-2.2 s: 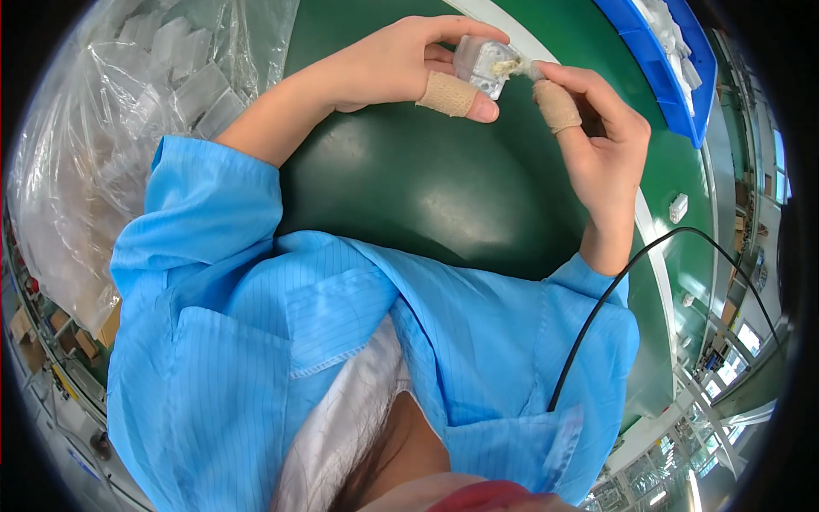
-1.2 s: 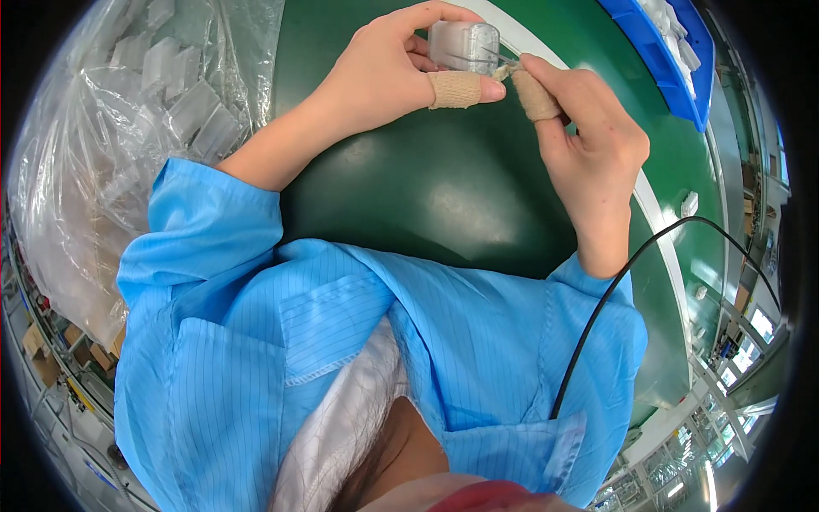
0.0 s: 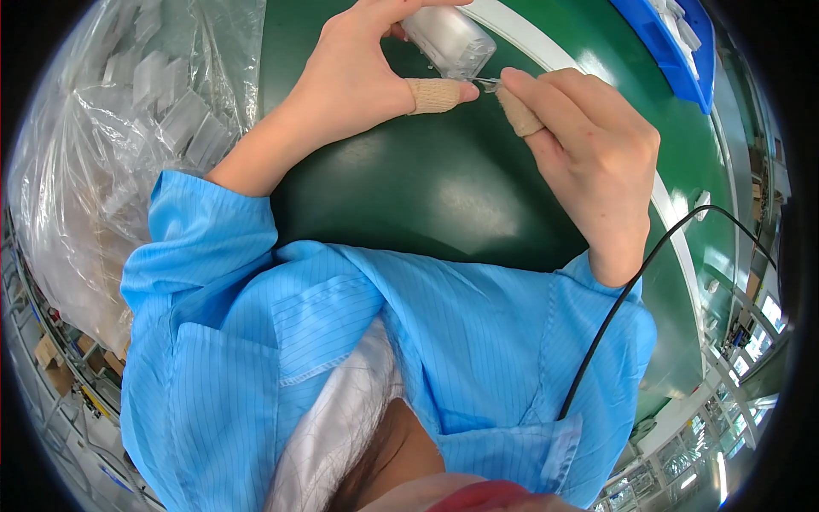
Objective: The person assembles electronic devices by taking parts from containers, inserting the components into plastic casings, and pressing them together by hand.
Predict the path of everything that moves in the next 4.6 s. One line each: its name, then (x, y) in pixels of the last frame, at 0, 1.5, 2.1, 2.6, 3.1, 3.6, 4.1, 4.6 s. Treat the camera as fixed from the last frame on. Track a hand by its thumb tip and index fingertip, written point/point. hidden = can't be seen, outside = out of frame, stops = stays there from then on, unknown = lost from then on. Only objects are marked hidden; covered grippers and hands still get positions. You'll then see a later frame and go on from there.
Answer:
tape-wrapped metal tweezers: (491, 84) (497, 179) stops
clear casing with white insert: (449, 38) (457, 51) (459, 58) (460, 52) (487, 68) (477, 62) (485, 74) (480, 92)
left hand: (471, 93)/outside (475, 74)/(477, 36) (478, 81)/(480, 44) (477, 77)/(467, 23) (465, 101)/(462, 63) (477, 127)/(466, 44) (474, 126)/(486, 26) (466, 137)/(477, 51)
right hand: (525, 108)/(521, 91) (494, 72)/(496, 31) (506, 80)/(499, 37) (600, 31)/(511, 2) (527, 75)/(472, 32) (470, 108)/(491, 31) (464, 116)/(478, 19) (454, 133)/(473, 39)

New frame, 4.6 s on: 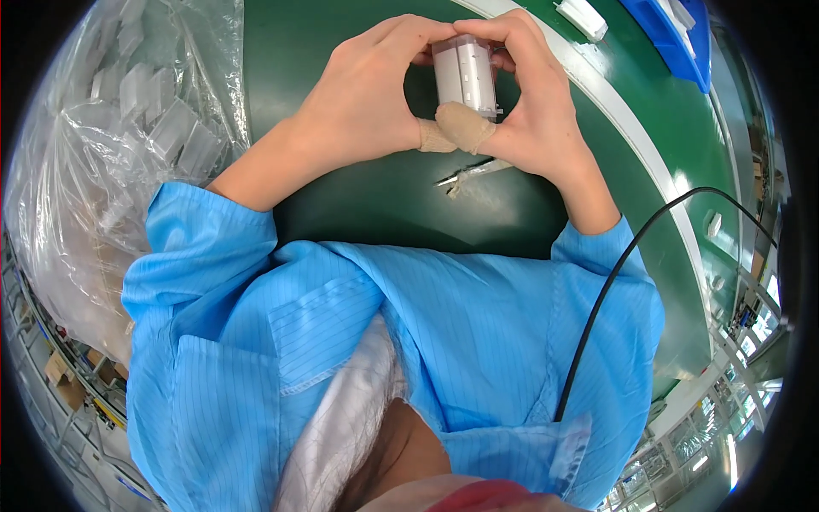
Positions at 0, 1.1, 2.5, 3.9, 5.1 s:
clear casing with white insert: (465, 77) (458, 76) (467, 73) (443, 57) (596, 35)
white electronic component: (582, 17) (582, 17) (582, 17) (582, 17) (669, 121)
left hand: (454, 124)/(458, 35) (460, 135)/(462, 26) (462, 123)/(459, 28) (436, 107)/(448, 16) (199, 33)/(185, 11)
right hand: (441, 121)/(453, 23) (445, 144)/(477, 18) (447, 113)/(459, 23) (450, 95)/(449, 16) (679, 116)/(673, 151)

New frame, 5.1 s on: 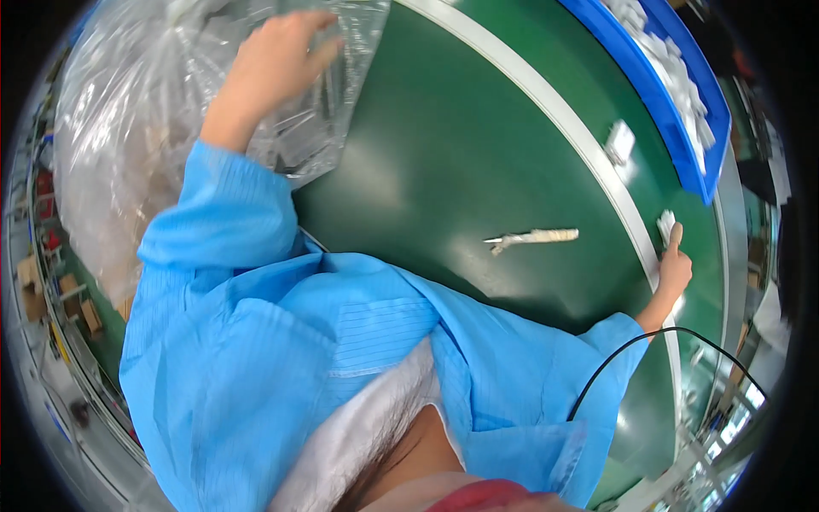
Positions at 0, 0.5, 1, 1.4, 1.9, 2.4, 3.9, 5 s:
tape-wrapped metal tweezers: (532, 237) (532, 237) (532, 237) (532, 237) (532, 237) (532, 237) (510, 222) (553, 137)
white electronic component: (667, 227) (676, 196) (588, 122) (570, 135) (564, 128) (561, 129) (529, 107) (523, 113)
clear plastic casing: hidden hidden (518, 104) (513, 130) (515, 123) (512, 127) (526, 107) (519, 111)
left hand: (339, 41)/(332, 15) (275, 5)/outside (500, 113)/(521, 102) (525, 144)/(526, 124) (519, 139)/(527, 116) (525, 128)/(532, 125) (516, 140)/(538, 90) (527, 162)/(541, 91)
right hand: (675, 222)/(665, 253) (676, 188)/(676, 189) (585, 123)/(578, 101) (562, 137)/(559, 119) (564, 126)/(569, 109) (553, 130)/(561, 112) (518, 231)/(522, 220) (566, 173)/(561, 140)

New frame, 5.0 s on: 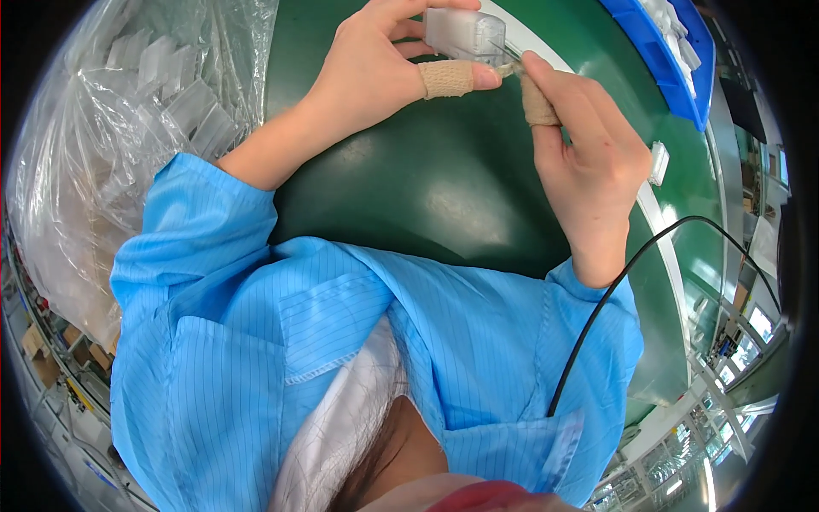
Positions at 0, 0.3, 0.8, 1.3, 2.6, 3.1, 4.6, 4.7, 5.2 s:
tape-wrapped metal tweezers: (516, 61) (514, 73) (517, 61) (523, 75) (512, 207) stops
white electronic component: (466, 35) (479, 45) (476, 35) (475, 41) (489, 31) (466, 56) (490, 78) (487, 81) (490, 99)
clear plastic casing: (463, 35) (476, 44) (474, 35) (474, 41) (489, 31) (462, 60) (490, 78) (487, 81) (490, 99)
left hand: (486, 98)/(490, 6) (487, 91)/(477, 10) (484, 90)/outside (479, 89)/outside (445, 73)/outside (478, 82)/(480, 53) (483, 126)/(496, 35) (478, 145)/(491, 26) (478, 144)/(492, 54)
right hand: (541, 106)/(528, 64) (540, 109)/(527, 77) (537, 105)/(528, 69) (547, 112)/(540, 75) (524, 119)/(486, 86) (506, 75)/(514, 32) (529, 63)/(478, 52) (469, 94)/(495, 34) (447, 125)/(492, 54)

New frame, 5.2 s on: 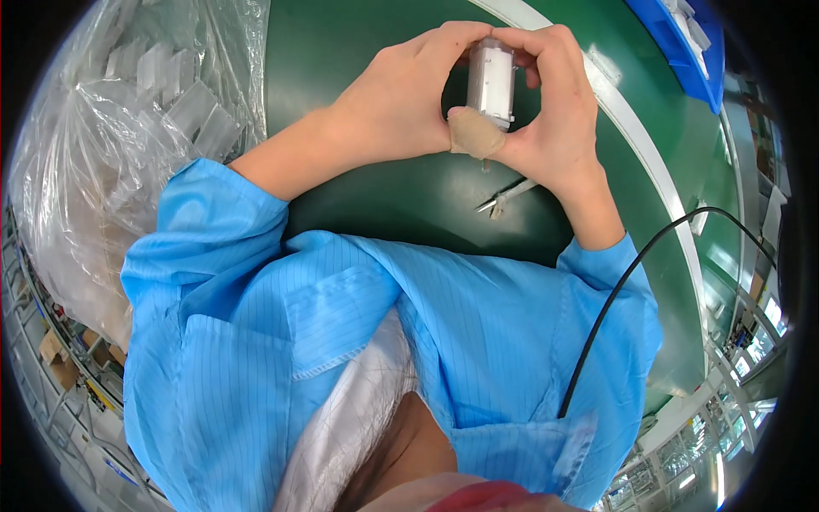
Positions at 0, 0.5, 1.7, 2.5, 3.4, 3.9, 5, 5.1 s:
white electronic component: (491, 83) (490, 92) (487, 81) (500, 85) (652, 136) (701, 168) stops
clear plastic casing: (491, 83) (490, 92) (487, 81) (500, 85) (652, 136) (701, 168) stops
white electronic component: hidden hidden outside outside (615, 16) (615, 11) (547, 19) (543, 15)
left hand: (486, 131)/(493, 36) (481, 152)/(498, 42) (478, 125)/(483, 50) (481, 124)/(488, 39) outside (169, 12)/outside (481, 23)/(495, 6) (476, 14)/outside
right hand: (451, 112)/(492, 36) (475, 148)/(492, 42) (456, 118)/(493, 46) (486, 108)/(490, 38) (616, 7)/(639, 36) (635, 16)/outside (538, 22)/outside (532, 22)/outside

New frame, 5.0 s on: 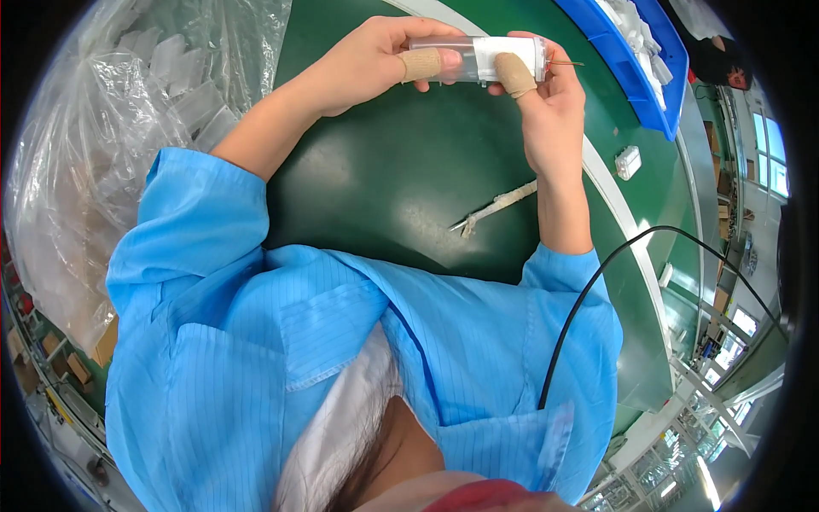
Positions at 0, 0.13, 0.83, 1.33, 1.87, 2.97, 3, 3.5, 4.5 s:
tape-wrapped metal tweezers: (496, 205) (496, 205) (496, 205) (496, 205) (466, 174) (479, 110) (480, 111) (471, 103) (444, 180)
white electronic component: (508, 58) (505, 55) (507, 82) (469, 80) (451, 48) (456, 66) (457, 67) (444, 55) (436, 82)
clear plastic casing: (450, 59) (446, 54) (506, 103) (466, 86) (451, 48) (448, 64) (449, 65) (441, 56) (436, 89)
left hand: (453, 61)/(467, 46) (450, 53)/(462, 39) (475, 149)/(508, 59) (460, 162)/(493, 37) (455, 90)/(453, 24) (455, 110)/(455, 23) (455, 112)/(457, 25) (446, 110)/(450, 20) (444, 103)/(455, 72)
right hand: (501, 61)/(509, 38) (496, 60)/(511, 35) (523, 55)/(474, 41) (491, 86)/(468, 71) (479, 186)/(482, 175) (510, 135)/(497, 110) (509, 135)/(498, 114) (487, 128)/(486, 100) (471, 100)/(476, 70)

